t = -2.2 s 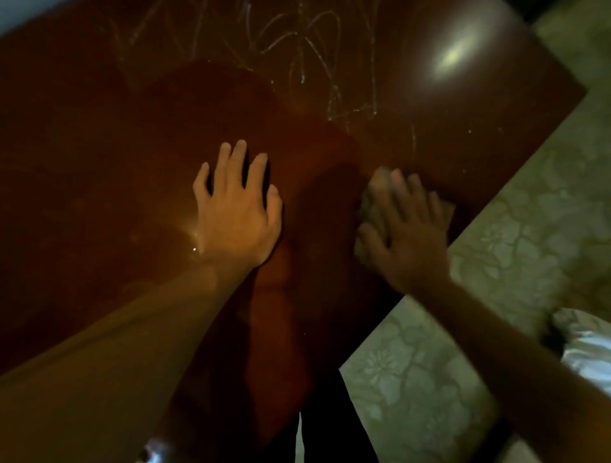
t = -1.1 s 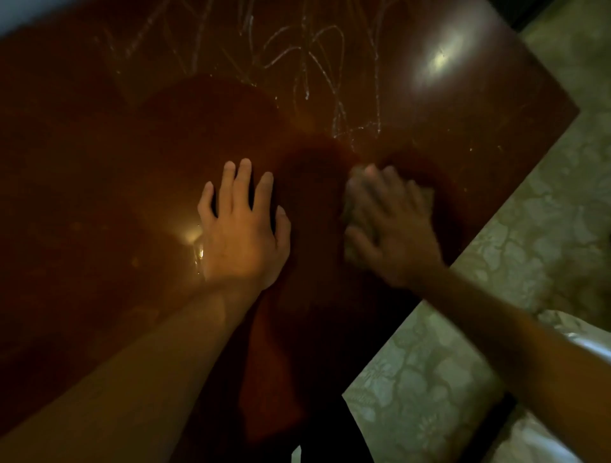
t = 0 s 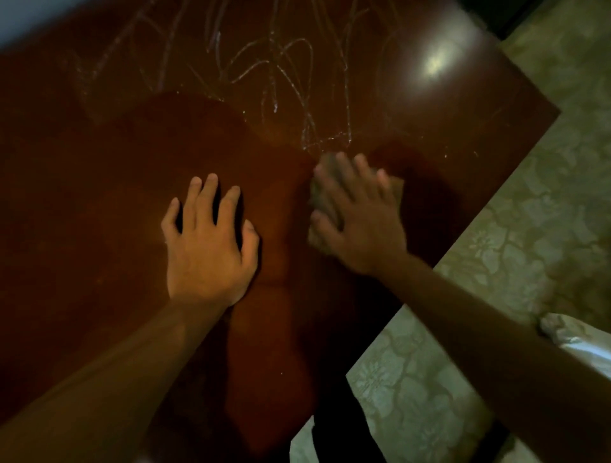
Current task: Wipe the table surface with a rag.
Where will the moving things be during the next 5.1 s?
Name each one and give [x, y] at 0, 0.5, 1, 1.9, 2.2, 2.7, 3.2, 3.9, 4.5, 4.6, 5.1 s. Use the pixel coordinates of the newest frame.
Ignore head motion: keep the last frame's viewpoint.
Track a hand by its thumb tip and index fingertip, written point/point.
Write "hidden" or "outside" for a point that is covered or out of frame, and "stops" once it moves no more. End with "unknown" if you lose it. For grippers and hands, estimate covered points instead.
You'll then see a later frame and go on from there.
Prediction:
gray-green rag: [353, 203] [297, 196] [305, 144] [292, 96] [232, 127] [209, 127] [168, 114] [102, 130] [62, 52] [86, 49] [137, 40]
left hand: [245, 221]/[227, 189] [244, 218]/[227, 187] [244, 218]/[225, 185] [247, 216]/[218, 187] [247, 219]/[219, 188] [252, 228]/[230, 204] [250, 222]/[225, 188] [247, 223]/[222, 194] stops
right hand: [315, 212]/[321, 166] [257, 211]/[261, 166] [269, 151]/[275, 108] [260, 110]/[253, 69] [197, 146]/[192, 104] [171, 135]/[173, 89] [135, 142]/[111, 103] [93, 166]/[43, 152] [33, 84]/outside [61, 83]/[20, 52] [112, 69]/[77, 38]

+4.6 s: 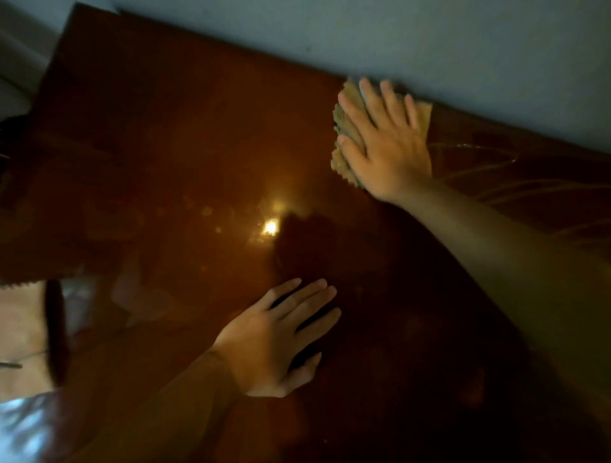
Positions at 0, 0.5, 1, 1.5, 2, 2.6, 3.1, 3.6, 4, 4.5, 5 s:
gray-green rag: [380, 134] [415, 160] [441, 172] [458, 152] [482, 156] [488, 222] [502, 204] [516, 205] [510, 311] [518, 308] [512, 290]
left hand: [317, 348]/[332, 305] [320, 346]/[331, 301] [365, 316]/[370, 282] [410, 293]/[425, 254] [407, 288]/[423, 250] [404, 290]/[420, 249] [404, 286]/[418, 247] stops
right hand: [341, 138]/[344, 96] [378, 160]/[384, 120] [403, 172]/[409, 131] [423, 155]/[422, 113] [445, 151]/[451, 113] [451, 212]/[467, 173] [466, 196]/[481, 158] [484, 194]/[503, 159] [469, 298]/[489, 260] [480, 293]/[500, 255] [477, 276]/[495, 241]

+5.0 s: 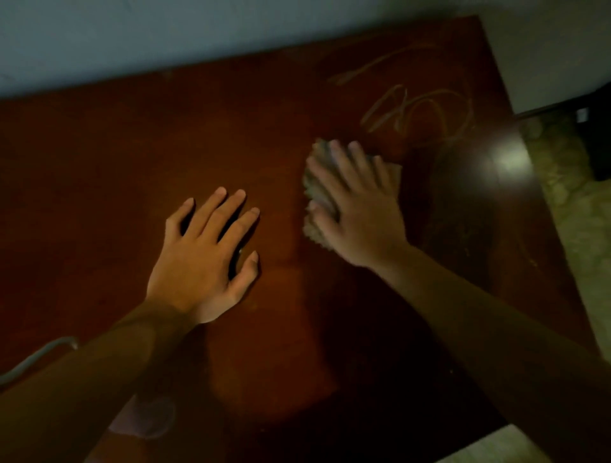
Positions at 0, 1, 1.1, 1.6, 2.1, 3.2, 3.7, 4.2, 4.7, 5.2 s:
gray-green rag: [349, 195] [342, 186] [348, 184] [359, 148] [326, 102] [396, 79] [439, 105] [408, 134] [464, 133] [477, 148]
left hand: [254, 248]/[250, 206] [255, 249]/[250, 207] [256, 246]/[249, 207] [310, 176]/[289, 146] [307, 176]/[285, 149] [308, 177]/[283, 150] [306, 177]/[281, 148] stops
right hand: [315, 201]/[316, 160] [305, 188]/[317, 146] [314, 189]/[318, 148] [325, 155]/[321, 116] [293, 110]/[287, 70] [360, 86]/[361, 50] [405, 109]/[409, 72] [375, 133]/[383, 96] [430, 127]/[443, 93] [448, 141]/[456, 109]

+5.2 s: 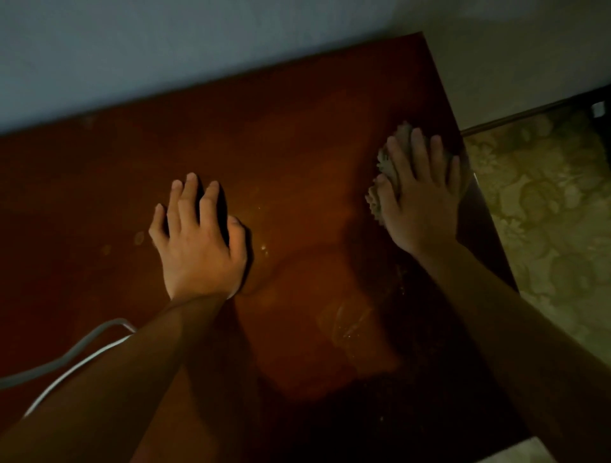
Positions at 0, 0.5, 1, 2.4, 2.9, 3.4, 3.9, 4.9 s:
gray-green rag: [417, 179] [447, 179] [432, 213] [345, 331] [421, 307] [429, 275] [451, 288] [439, 367]
left hand: [228, 214]/[207, 184] [229, 214]/[207, 186] [237, 222]/[220, 190] [282, 269]/[273, 230] [283, 269]/[274, 231] [283, 270]/[274, 233] [283, 271]/[274, 234] [375, 354]/[374, 316]
right hand: [384, 172]/[397, 136] [415, 175]/[430, 140] [393, 213]/[404, 172] [309, 327]/[323, 282] [380, 295]/[408, 256] [393, 265]/[415, 226] [415, 274]/[451, 239] [399, 355]/[433, 315]

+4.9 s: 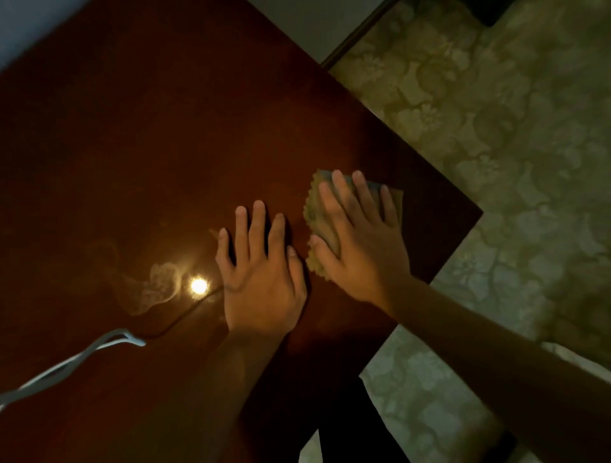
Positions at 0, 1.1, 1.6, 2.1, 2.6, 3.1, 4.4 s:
gray-green rag: [353, 226] [342, 302] [364, 269] [385, 212] [400, 210] [404, 235] [404, 221]
right hand: [314, 236]/[326, 186] [306, 303]/[321, 253] [325, 270]/[347, 225] [346, 213]/[368, 170] [364, 208]/[386, 164] [367, 231]/[395, 190] [369, 218]/[396, 176]

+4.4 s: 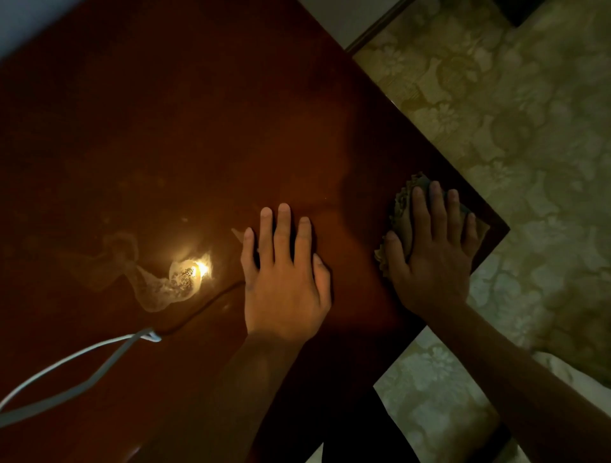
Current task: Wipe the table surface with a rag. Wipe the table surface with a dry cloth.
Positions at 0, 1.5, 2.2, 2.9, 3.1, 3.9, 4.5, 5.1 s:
gray-green rag: [431, 234] [297, 340] outside outside outside outside outside outside
left hand: [313, 253]/[297, 217] [217, 339]/[220, 317] outside outside outside outside outside outside
right hand: [395, 228]/[425, 187] [251, 386]/[256, 329] outside outside outside outside outside outside

